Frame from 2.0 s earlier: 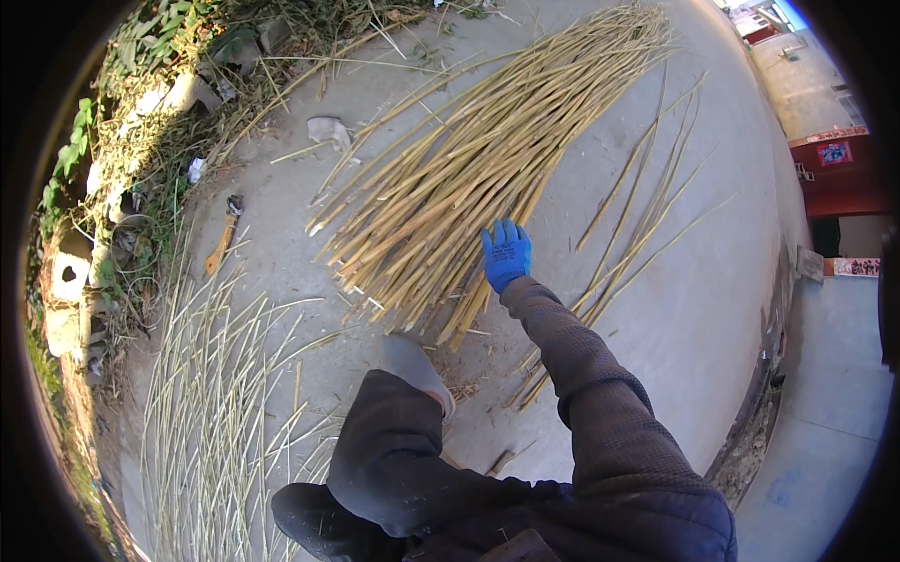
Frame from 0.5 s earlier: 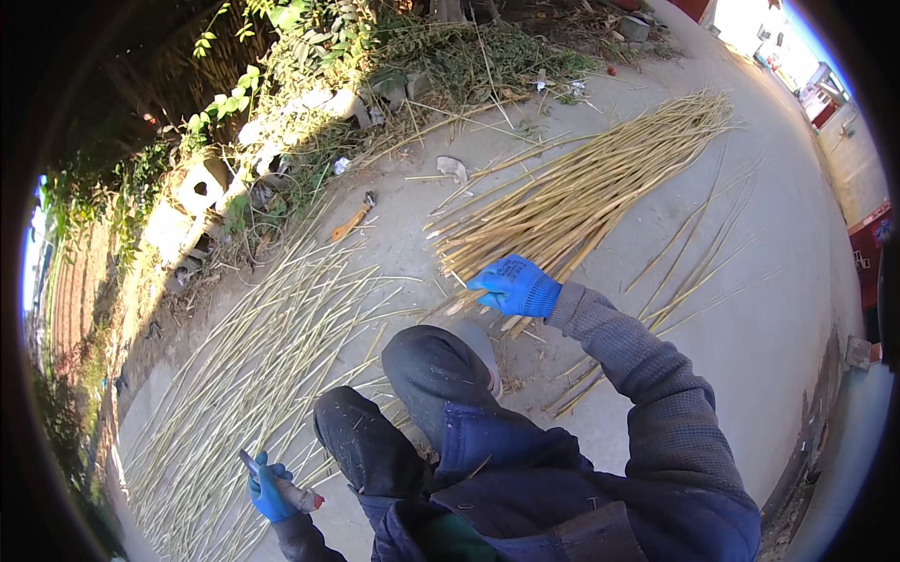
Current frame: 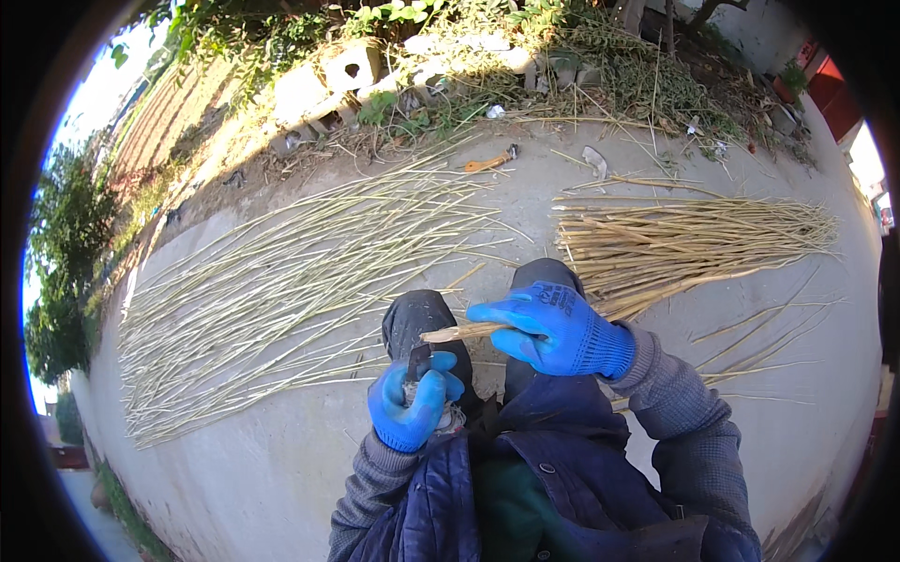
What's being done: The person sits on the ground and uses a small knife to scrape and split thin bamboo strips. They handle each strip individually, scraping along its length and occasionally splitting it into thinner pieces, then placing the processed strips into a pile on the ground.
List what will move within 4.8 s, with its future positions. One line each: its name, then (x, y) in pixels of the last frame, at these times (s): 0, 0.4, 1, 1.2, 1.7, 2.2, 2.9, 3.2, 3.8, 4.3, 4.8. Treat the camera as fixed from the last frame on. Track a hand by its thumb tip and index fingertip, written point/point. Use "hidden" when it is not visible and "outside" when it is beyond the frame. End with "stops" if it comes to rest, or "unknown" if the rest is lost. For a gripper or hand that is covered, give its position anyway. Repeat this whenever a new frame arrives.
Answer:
small knife with cloth-wrapped handle: (429, 386) (395, 397) (357, 408) (343, 418) (317, 418) (394, 409) (407, 409) (347, 409) (372, 401) (376, 399) (332, 399)
thin bamboo stalk: (577, 323) (560, 340) (532, 353) (503, 361) (491, 362) (482, 365) (462, 381) (440, 369) (425, 379) (411, 380) (401, 372)
left hand: (432, 375)/(443, 361) (402, 383)/(406, 376) (353, 394)/(363, 378) (331, 411)/(340, 382) (306, 416)/(317, 378) (405, 401)/(403, 385) (377, 398)/(392, 372) (337, 394)/(356, 372) (367, 390)/(377, 369) (353, 384)/(349, 357) (328, 384)/(339, 361)
right hand: (496, 342)/(478, 310) (444, 373)/(427, 351) (453, 386)/(439, 364) (436, 383)/(430, 367) (439, 381)/(431, 364) (422, 391)/(413, 368) (417, 404)/(408, 377) (416, 389)/(418, 359) (411, 394)/(418, 372) (420, 396)/(416, 369) (409, 377)/(409, 350)

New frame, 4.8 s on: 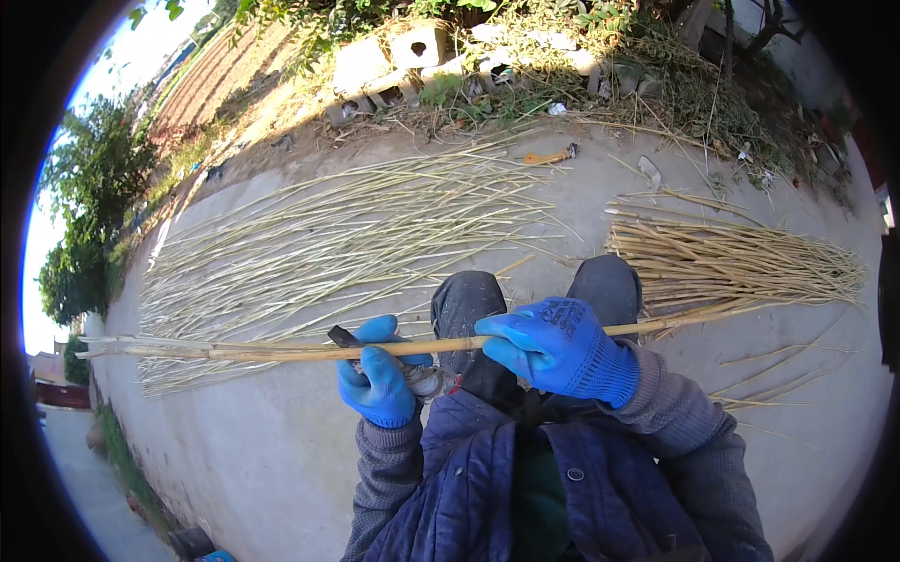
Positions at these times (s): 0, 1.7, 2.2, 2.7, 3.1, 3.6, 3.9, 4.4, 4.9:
small knife with cloth-wrapped handle: (390, 364) (383, 373) (351, 384) (334, 400) (377, 408) (363, 426) (349, 442) (329, 448) (353, 429)
thin bamboo stalk: (471, 343) (434, 355) (413, 360) (389, 385) (378, 394) (361, 417) (352, 434) (348, 432) (377, 407)
left hand: (390, 348)/(401, 325) (353, 353)/(363, 336) (332, 366)/(349, 350) (300, 381)/(324, 365) (354, 392)/(367, 376) (341, 411)/(354, 401) (329, 431)/(350, 417) (308, 434)/(321, 422) (325, 416)/(341, 404)
right hand: (482, 348)/(486, 321) (459, 363)/(452, 339) (443, 366)/(438, 343) (432, 394)/(427, 368) (417, 410)/(396, 383) (382, 429)/(372, 414) (379, 448)/(361, 431) (378, 442)/(364, 427) (411, 407)/(403, 399)

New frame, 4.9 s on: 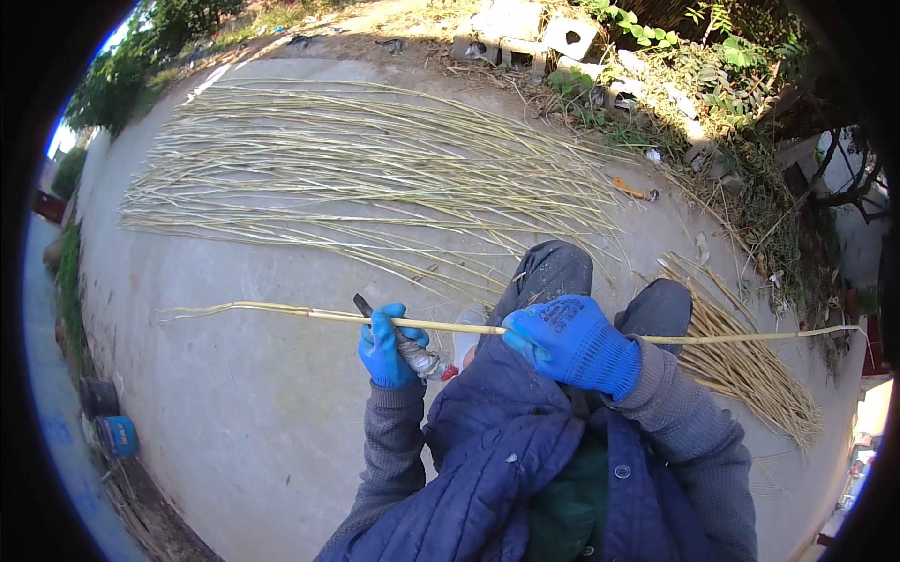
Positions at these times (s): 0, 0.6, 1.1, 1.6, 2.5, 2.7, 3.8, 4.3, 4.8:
small knife with cloth-wrapped handle: (404, 343) (462, 349) (457, 344) (443, 338) (437, 335) (458, 338) (458, 331) (456, 338) (469, 344)
thin bamboo stalk: (464, 327) (477, 334) (473, 325) (471, 318) (470, 317) (475, 316) (470, 308) (457, 314) (442, 314)
left hand: (379, 314)/(401, 309) (442, 322)/(459, 318) (427, 309)/(443, 306) (425, 308)/(441, 303) (426, 300)/(445, 303) (440, 303)/(457, 305) (443, 293)/(458, 301) (452, 306)/(467, 310) (454, 307)/(466, 314)
right hand: (518, 339)/(515, 328) (498, 349)/(505, 341) (498, 335)/(510, 329) (506, 324)/(519, 321) (515, 328)/(520, 319) (517, 330)/(515, 317) (527, 328)/(528, 318) (521, 329)/(527, 325) (517, 330)/(523, 324)

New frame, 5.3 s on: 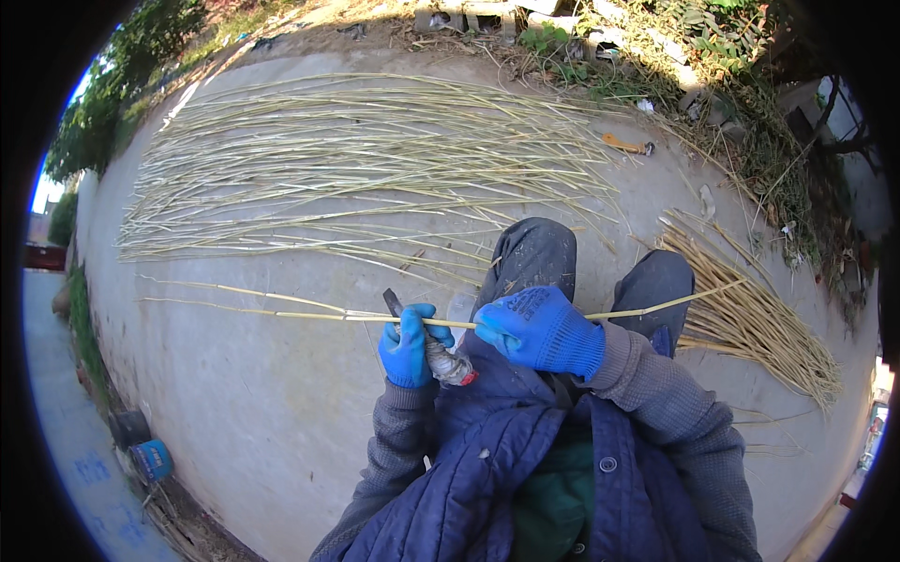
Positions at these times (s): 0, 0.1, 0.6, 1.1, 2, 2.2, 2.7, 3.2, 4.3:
small knife with cloth-wrapped handle: (429, 343) (455, 348) (421, 339) (465, 346) (492, 328) (523, 340) (533, 339) (514, 360) (359, 230)
thin bamboo stalk: (394, 319) (393, 321) (373, 314) (373, 309) (361, 289) (366, 273) (371, 245) (333, 242) (284, 216)
left hand: (409, 310)/(427, 310) (433, 313)/(449, 315) (414, 308)/(426, 307) (441, 307)/(457, 311) (494, 296)/(504, 296) (520, 298)/(530, 301) (543, 297)/(555, 296) (533, 326)/(548, 309) (352, 207)/(362, 208)
right hand: (483, 329)/(488, 322) (480, 336)/(485, 328) (495, 320)/(500, 314) (497, 333)/(501, 324) (547, 308)/(550, 303) (558, 314)/(557, 307) (581, 312)/(585, 314) (580, 281)/(571, 292) (705, 258)/(708, 238)

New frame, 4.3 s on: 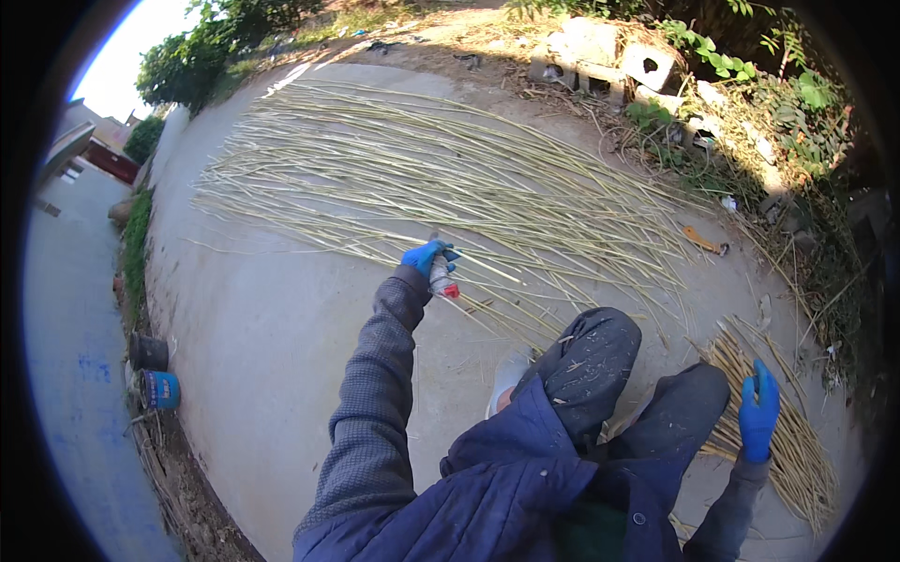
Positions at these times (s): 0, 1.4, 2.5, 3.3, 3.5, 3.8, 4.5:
small knife with cloth-wrapped handle: (440, 267) hidden hidden hidden hidden hidden (641, 368)
thick bamboo stalk: hidden hidden hidden hidden (740, 464) (751, 471) (766, 440)
left hand: (439, 244)/(448, 248) (452, 350)/(450, 326) (481, 360)/(477, 335) (486, 359)/(483, 334) (488, 357)/(485, 332) (490, 355)/(488, 331) (661, 347)/(655, 329)
right hand: (745, 377)/(754, 358) (692, 424)/(694, 433) (712, 432)/(721, 431) (716, 439)/(726, 436) (705, 449)/(711, 441) (713, 447)/(718, 440) (746, 438)/(766, 412)

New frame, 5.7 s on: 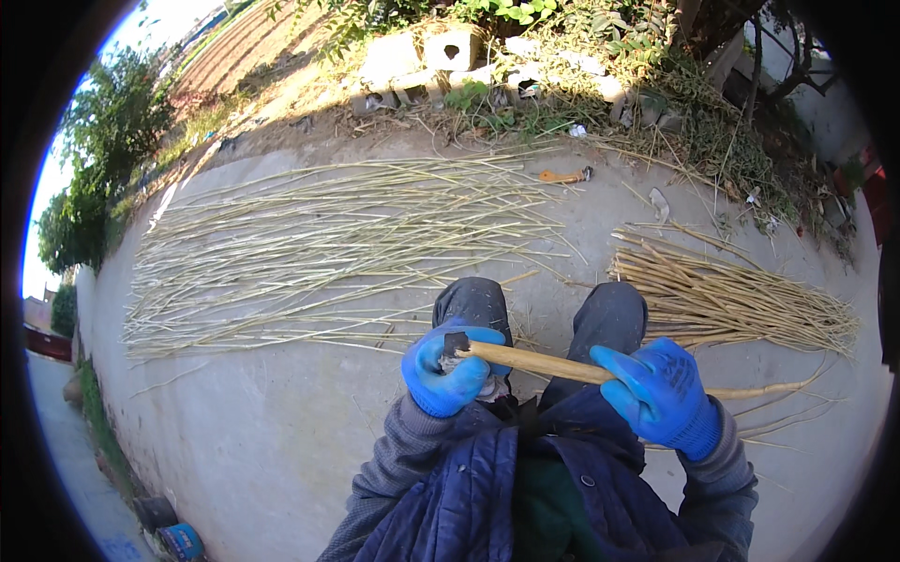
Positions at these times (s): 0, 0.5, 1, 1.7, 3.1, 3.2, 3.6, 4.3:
small knife with cloth-wrapped handle: (470, 368) (480, 379) (470, 359) (477, 357) (488, 359) (409, 335) (463, 353) (420, 332)
thick bamboo stalk: (626, 379) (621, 382) (618, 376) (587, 364) (555, 350) (546, 339) (539, 345) (510, 327)
left hand: (480, 361)/(488, 334) (475, 368)/(498, 340) (470, 346)/(498, 334) (492, 333)/(499, 336) (478, 328)/(489, 332) (386, 298)/(425, 293) (479, 338)/(486, 328) (414, 308)/(437, 315)
right hand: (607, 394)/(605, 354) (614, 396)/(609, 358) (593, 390)/(593, 353) (557, 370)/(564, 356) (552, 359)/(572, 344) (559, 356)/(581, 343) (544, 357)/(562, 347) (545, 348)/(559, 333)

